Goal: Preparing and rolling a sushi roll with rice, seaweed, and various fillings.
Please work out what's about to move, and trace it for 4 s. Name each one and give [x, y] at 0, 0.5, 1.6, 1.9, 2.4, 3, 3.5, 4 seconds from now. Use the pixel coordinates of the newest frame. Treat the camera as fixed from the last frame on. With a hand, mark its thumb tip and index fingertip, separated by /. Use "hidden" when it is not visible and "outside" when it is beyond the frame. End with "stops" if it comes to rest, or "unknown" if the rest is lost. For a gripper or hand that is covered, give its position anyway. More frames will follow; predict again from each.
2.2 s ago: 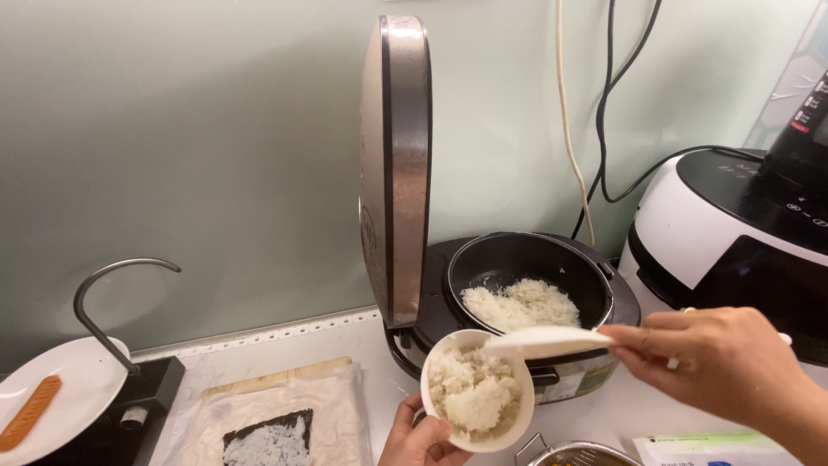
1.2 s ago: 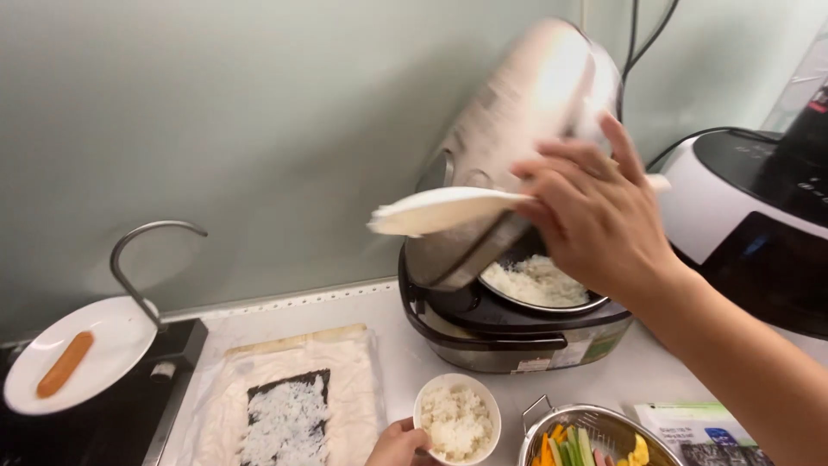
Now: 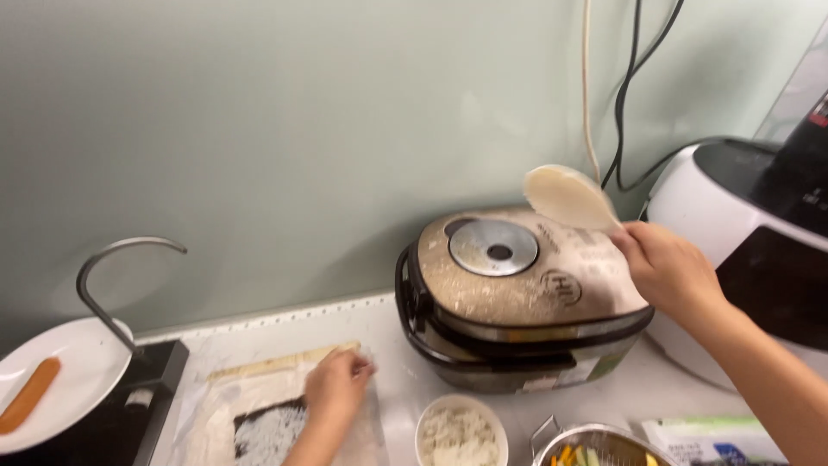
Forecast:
white rice paddle: [618, 233] [575, 224] [560, 217] stops
white bowl of rice: [461, 438] [461, 428] [441, 426] stops
pair of cucumber strips: hidden hidden outside outside [546, 448] [284, 452] [270, 461] [268, 456]
left hand: [377, 376]/[368, 375] [425, 430]/[410, 421] [521, 457]/[522, 439] outside/[540, 452] outside/[544, 459] outside/[255, 459] outside/[254, 456] outside/[255, 455]
right hand: [618, 236]/[617, 235] [575, 253]/[566, 229] outside/[577, 462] outside/[571, 450] [560, 427]/[546, 402] [324, 440]/[322, 432] [308, 458]/[307, 440] [297, 452]/[299, 437]

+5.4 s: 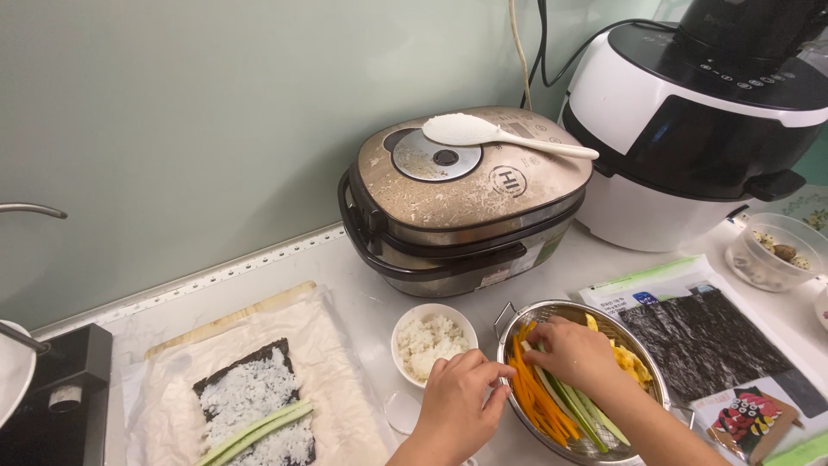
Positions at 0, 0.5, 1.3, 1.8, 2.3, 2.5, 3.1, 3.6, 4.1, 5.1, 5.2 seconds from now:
single cucumber strip: [541, 375] [490, 341] [272, 421] [267, 422] [261, 424] [275, 420] stops
pink sausage strip: hidden hidden hidden hidden hidden hidden [568, 372] [599, 356] [619, 360] [511, 347] [444, 364]
left hand: [504, 391]/[510, 379] [470, 390]/[453, 350] [230, 452]/[246, 433] [242, 454]/[244, 434] [238, 448]/[239, 430] [295, 418]/[283, 398] [547, 389]/[553, 373] [552, 365]/[557, 357] [568, 379]/[574, 349] [514, 376]/[481, 333] [443, 384]/[425, 358]
right hand: [528, 357]/[531, 339] [491, 312]/[487, 297] [301, 413]/[295, 401] [294, 426]/[282, 410] [289, 424]/[280, 408] [323, 404]/[322, 383] [561, 361]/[563, 346] [591, 332]/[588, 324] [607, 337]/[597, 332] [504, 329]/[490, 320] [450, 341]/[443, 331]

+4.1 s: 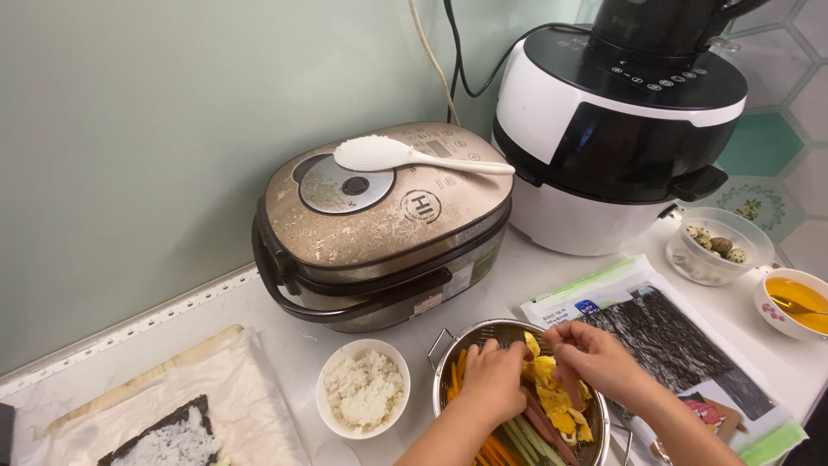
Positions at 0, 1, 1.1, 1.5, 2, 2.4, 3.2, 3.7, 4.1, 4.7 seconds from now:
pink sausage strip: [567, 370] [448, 374] [376, 402] outside outside outside outside stops
pink sausage strip: hidden hidden hidden hidden hidden hidden [533, 407] [530, 367] [510, 381] [516, 371]
left hand: [517, 397]/[521, 363] [445, 410]/[412, 365] [372, 428]/[354, 400] outside outside outside [490, 419]/[496, 409] [521, 390]/[524, 385] [509, 382]/[512, 386] [503, 362]/[518, 367]
right hand: [553, 349]/[545, 342] [439, 357]/[426, 347] [379, 378]/[373, 367] outside outside [279, 433]/[280, 414] [531, 402]/[532, 394] [533, 356]/[529, 345] [518, 384]/[514, 371] [532, 368]/[529, 360]

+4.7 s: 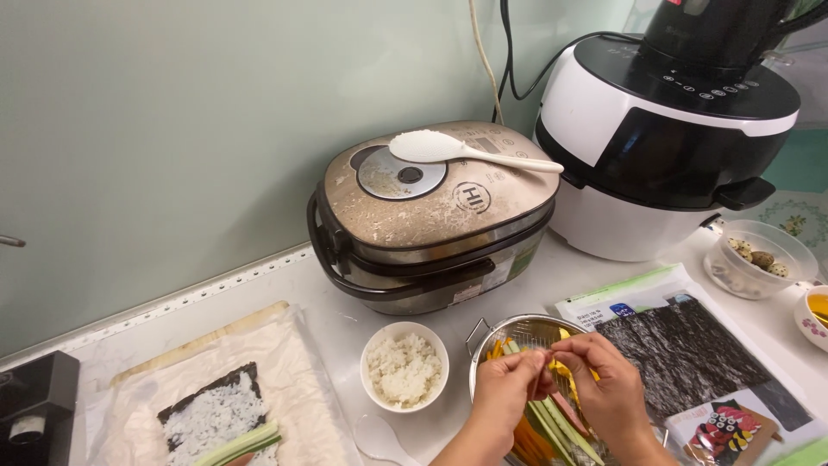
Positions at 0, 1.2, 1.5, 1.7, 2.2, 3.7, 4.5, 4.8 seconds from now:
pink sausage strip: [546, 360] [258, 449] [251, 452] [251, 449] [248, 454] [243, 451] hidden hidden
left hand: [535, 348]/[549, 354] outside/[219, 456] [225, 463]/[224, 458] [231, 462]/[227, 456] outside/[229, 457] [236, 461]/[229, 456] [508, 392]/[506, 384] [521, 394]/[518, 386]
right hand: [563, 357]/[560, 349] [290, 431]/[295, 423] [265, 456]/[274, 437] [262, 455]/[271, 439] [267, 446]/[274, 437] [267, 441]/[265, 432] [556, 357]/[562, 349] [549, 377]/[559, 359]

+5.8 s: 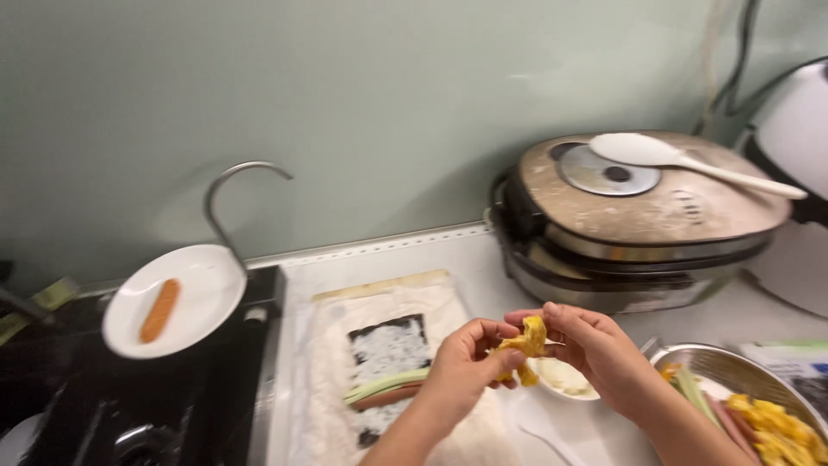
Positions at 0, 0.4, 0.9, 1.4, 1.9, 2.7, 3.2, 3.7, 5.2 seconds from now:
yellow omelette strip: [523, 344] [407, 362] [395, 370] [395, 376] [398, 377] [394, 377] [413, 370] [421, 370] [390, 365]
left hand: [519, 352]/[511, 334] [398, 372]/[398, 349] [381, 370]/[386, 359] [381, 383]/[383, 371] [371, 384]/[381, 374] [364, 383]/[376, 376] [405, 380]/[407, 368] [414, 379]/[416, 371] [595, 387]/[604, 378]
right hand: [551, 315]/[525, 325] [423, 359]/[412, 335] [417, 373]/[418, 364] [427, 375]/[419, 363] [429, 377]/[418, 359] [425, 374]/[420, 364] [427, 374]/[417, 355] [436, 373]/[429, 360] [676, 366]/[676, 354]

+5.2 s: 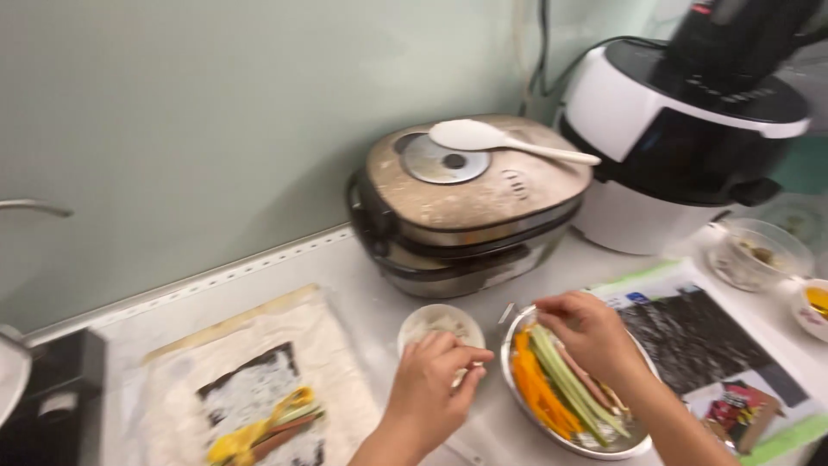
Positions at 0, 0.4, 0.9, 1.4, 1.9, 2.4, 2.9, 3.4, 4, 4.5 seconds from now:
yellow omelette strip: hidden [593, 354] [601, 331] [608, 307] [439, 315] [283, 391] [289, 422] [267, 424] [286, 415] [294, 406]
left hand: [477, 372]/[483, 360] [569, 373]/[576, 366] [579, 368]/[583, 361] [606, 344]/[589, 328] [416, 334]/[412, 326] [251, 396]/[253, 396] [253, 446]/[258, 437] [238, 461]/[247, 443] [289, 419]/[276, 407] [294, 414]/[291, 411]
right hand: [542, 325]/[541, 313] [590, 365]/[588, 342] [610, 324]/[603, 326] [632, 296]/[624, 299] [469, 315]/[456, 311] [320, 379]/[329, 382] [313, 411]/[313, 391] [297, 413]/[306, 383] [318, 387]/[312, 378] [312, 400]/[300, 389]

